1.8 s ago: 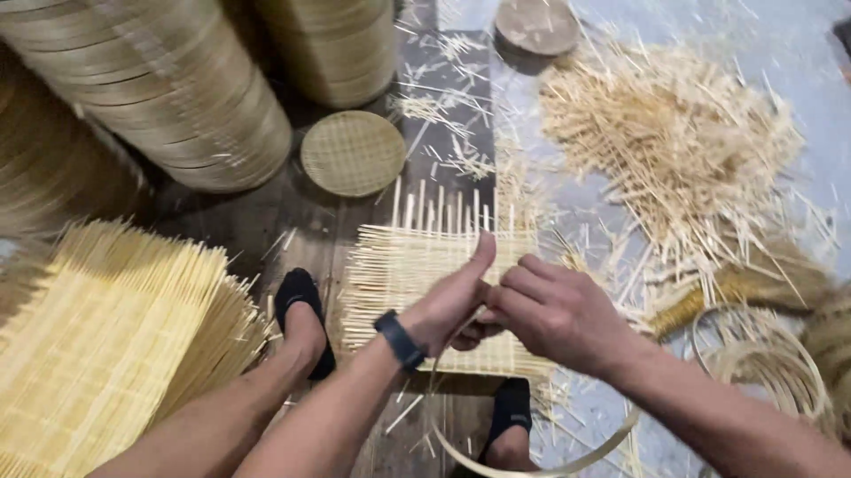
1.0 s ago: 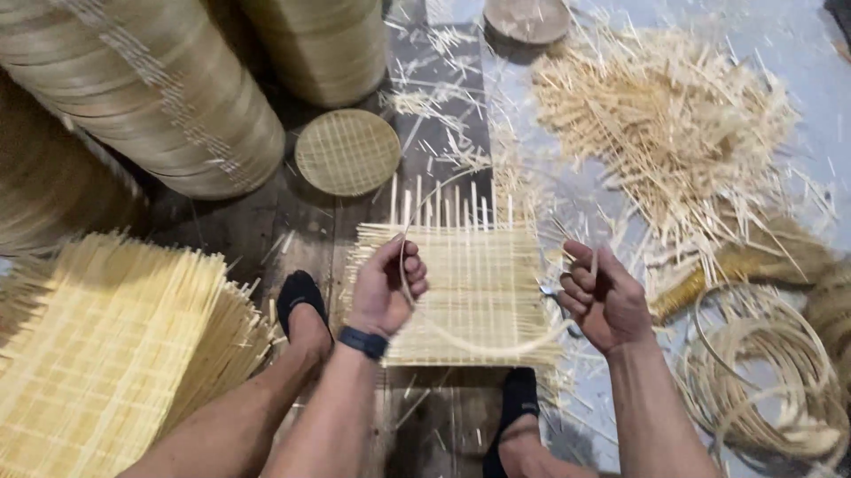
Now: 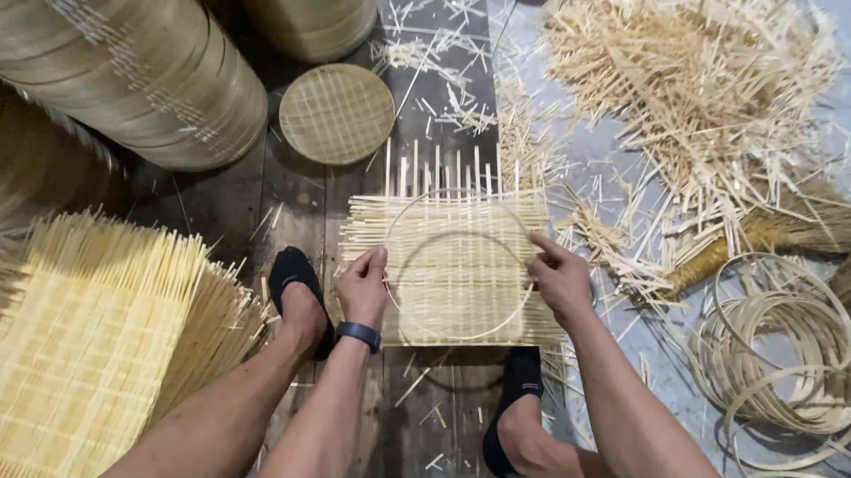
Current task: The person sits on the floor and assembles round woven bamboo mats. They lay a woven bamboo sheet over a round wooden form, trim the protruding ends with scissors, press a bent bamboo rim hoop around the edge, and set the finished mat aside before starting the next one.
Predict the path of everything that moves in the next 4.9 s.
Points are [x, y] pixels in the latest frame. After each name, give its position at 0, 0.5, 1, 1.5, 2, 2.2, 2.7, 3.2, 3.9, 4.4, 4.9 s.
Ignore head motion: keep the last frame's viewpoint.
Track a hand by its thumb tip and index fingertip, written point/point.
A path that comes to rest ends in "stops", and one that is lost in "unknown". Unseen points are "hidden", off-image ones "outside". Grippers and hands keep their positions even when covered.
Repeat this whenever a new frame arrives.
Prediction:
bamboo rim hoop: [460, 264] [451, 275] [456, 273] [457, 280] [473, 266] [476, 272] [469, 279] [466, 284] [470, 278] [469, 280] [461, 268]
woven bamboo sheet: [455, 270] [455, 270] [455, 270] [456, 262] [466, 234] [469, 236] [470, 245] [466, 262] [465, 242] [472, 242] [466, 227]
left hand: [381, 253]/[383, 252] [386, 268]/[380, 262] [392, 270]/[382, 265] [392, 272]/[385, 270] [457, 208]/[455, 203] [457, 207]/[456, 209] [457, 220]/[457, 212] [455, 218]/[456, 213] [457, 217]/[459, 215] [455, 216]/[457, 215] [459, 207]/[446, 221]
right hand: [528, 263]/[530, 240] [516, 264]/[523, 259] [517, 267]/[525, 262] [520, 269]/[525, 266] [432, 326]/[438, 273] [431, 336]/[436, 282] [428, 341]/[439, 293] [459, 337]/[461, 330] [431, 341]/[441, 286] [443, 298]/[450, 264] [475, 206]/[473, 207]

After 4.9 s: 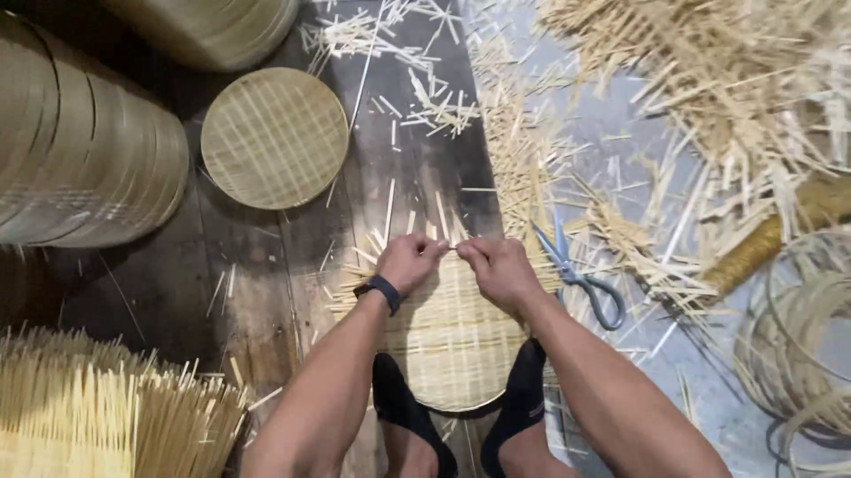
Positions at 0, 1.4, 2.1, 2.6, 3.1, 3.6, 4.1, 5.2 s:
bamboo rim hoop: [456, 329] [446, 335] [463, 360] [459, 343] [454, 334] [465, 336] stops
woven bamboo sheet: [453, 325] [447, 331] [460, 357] [454, 342] [457, 334] [468, 336] stops
round wooden form: hidden hidden [460, 355] [456, 339] [458, 331] [469, 333] [464, 342] [468, 342]
large metal scissors: [574, 278] [565, 324] [559, 294] [570, 333] [583, 314] [543, 291] [549, 288] [536, 280]
left hand: [446, 246]/[432, 261] [386, 259]/[392, 272] [441, 413]/[439, 401] [481, 370]/[463, 301] [488, 343]/[416, 288] [492, 370]/[451, 282] [467, 389]/[470, 289] [479, 365]/[470, 297]
right hand: [466, 254]/[463, 251] [560, 292]/[561, 263] [565, 345]/[599, 316] [577, 373]/[584, 363] [588, 342]/[605, 314] [570, 313]/[576, 292] [565, 305]/[579, 290] [564, 302]/[574, 281]

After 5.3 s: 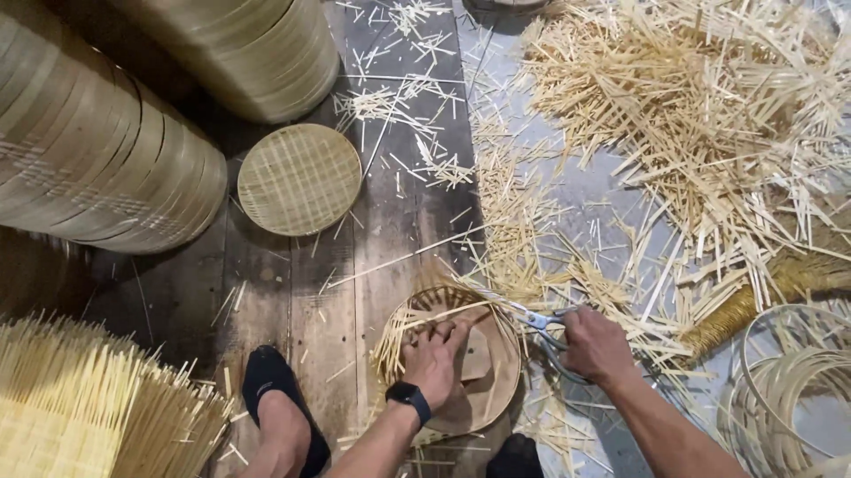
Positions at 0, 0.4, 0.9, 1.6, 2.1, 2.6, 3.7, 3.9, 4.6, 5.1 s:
bamboo rim hoop: [452, 361] [449, 367] [448, 355] [449, 361] [442, 359] [440, 360] [447, 361] [439, 362] [436, 369] [434, 352]
round wooden form: [455, 364] [451, 368] [449, 358] [449, 363] [443, 362] [440, 360] [447, 363] [439, 364] [436, 370] [435, 352]
large metal scissors: [536, 320] [532, 330] [524, 312] [514, 316] [521, 320] [527, 321] [521, 318] [535, 325] [513, 325] [679, 461]
left hand: [463, 384]/[465, 319] [472, 378]/[455, 331] [478, 401]/[466, 332] [479, 382]/[447, 323] [481, 375]/[439, 315] [462, 388]/[429, 318] [474, 396]/[460, 335] [460, 407]/[464, 342] [436, 393]/[473, 360] [464, 367]/[433, 311]
right hand: [564, 339]/[569, 325] [564, 347]/[570, 330] [553, 347]/[558, 321] [562, 335]/[552, 316] [558, 340]/[558, 325] [552, 332]/[553, 328] [546, 329]/[545, 312] [553, 350]/[561, 329] [538, 337]/[536, 322] [667, 467]/[685, 463]

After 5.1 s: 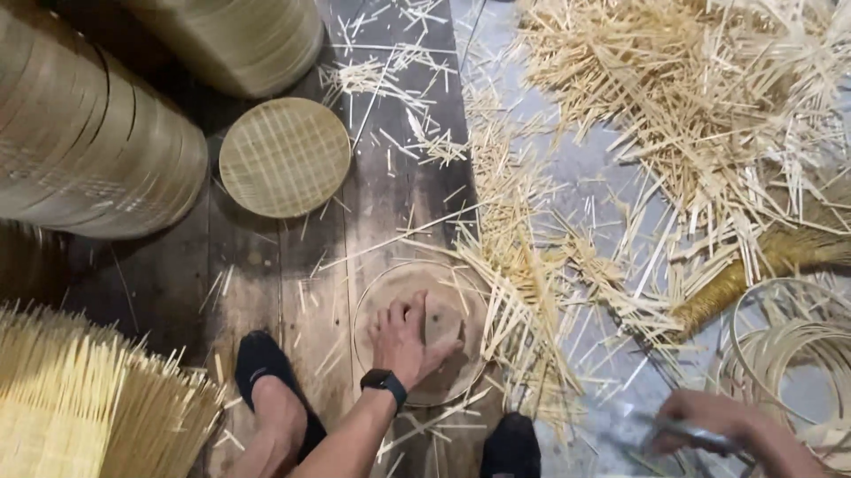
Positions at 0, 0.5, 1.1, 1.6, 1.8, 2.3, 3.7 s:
bamboo rim hoop: [423, 333] [433, 361] [440, 372] [444, 360] [446, 360] [445, 340] [461, 343]
round wooden form: [424, 333] [434, 362] [440, 375] [444, 361] [446, 361] [445, 342] [473, 351]
large metal scissors: [665, 429] [625, 270] [593, 290] stops
bunch of bamboo trimmings: [523, 312] [627, 201] [628, 174] [628, 174] [628, 174] hidden hidden
left hand: [454, 347]/[421, 291] [430, 318]/[404, 294] [464, 293]/[455, 296] [390, 321]/[384, 320] [390, 326]/[380, 323] [424, 400]/[420, 397] [427, 333]/[426, 315]
right hand: [653, 433]/[669, 428] [617, 287]/[640, 295] [496, 335]/[500, 339] [509, 365]/[507, 368] [511, 363]/[508, 367] [507, 362]/[504, 368] [466, 359]/[494, 334]

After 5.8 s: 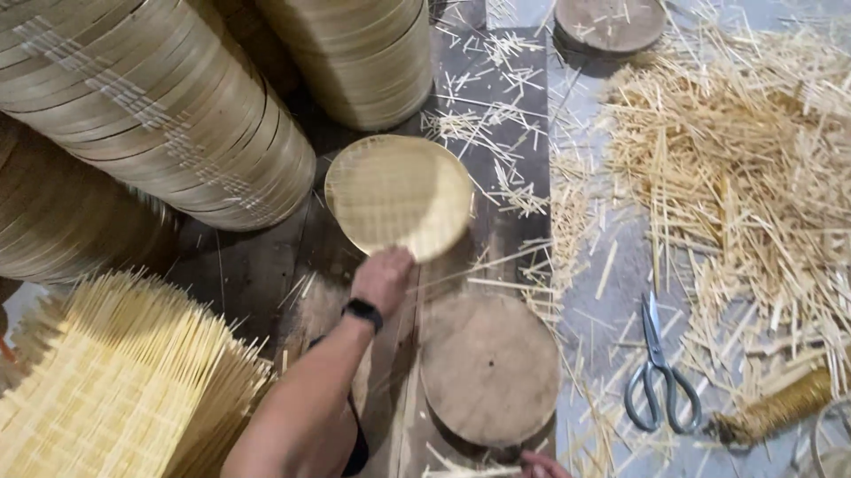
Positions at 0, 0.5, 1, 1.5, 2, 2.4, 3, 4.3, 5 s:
bamboo rim hoop: [399, 198] [378, 173] [386, 183] stops
woven bamboo sheet: [399, 198] [378, 171] [386, 182] stops
woven bamboo sheet: [100, 392] [100, 392] [100, 392] [87, 442] [356, 326] [481, 350] [492, 352] [479, 351] [504, 363]
bamboo rim hoop: hidden hidden hidden hidden hidden hidden hidden [812, 381] [536, 446]
left hand: [396, 276]/[409, 266] [388, 231]/[395, 221] [256, 321]/[214, 272] [174, 449]/[138, 427] [386, 453]/[404, 409] [509, 443]/[500, 399] [457, 374]/[432, 340] [479, 376]/[493, 344] [457, 339]/[460, 358]

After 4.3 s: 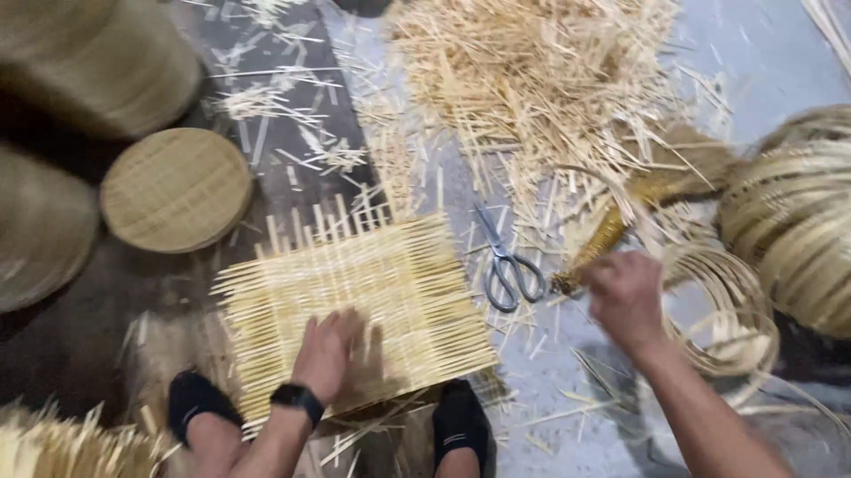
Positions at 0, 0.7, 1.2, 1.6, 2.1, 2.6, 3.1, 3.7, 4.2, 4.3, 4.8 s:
woven bamboo sheet: [352, 316] [356, 322] [356, 322] [356, 322] [356, 322] [356, 322] [351, 316] [343, 299] [347, 297] [348, 295] [355, 317]
bamboo rim hoop: [601, 226] [403, 386] [377, 333] [370, 310] [368, 316] [372, 315] [371, 319] [373, 313] [373, 316] [371, 311] [373, 330]
left hand: [353, 341]/[358, 305] [291, 323]/[302, 340] [283, 316]/[286, 316] [296, 322]/[290, 304] [296, 330]/[290, 317] [299, 328]/[291, 317] [304, 317]/[297, 306] [348, 244]/[349, 236] [345, 239]/[346, 254] [349, 243]/[349, 255] [344, 249]/[340, 259]
right hand: [596, 284]/[583, 277] [449, 274]/[453, 308] [438, 289]/[439, 283] [426, 280]/[431, 265] [420, 279]/[428, 270] [424, 275]/[434, 269] [414, 302]/[421, 277] [352, 387]/[335, 333] [363, 243]/[366, 244] [367, 249]/[367, 247] [397, 251]/[401, 267]

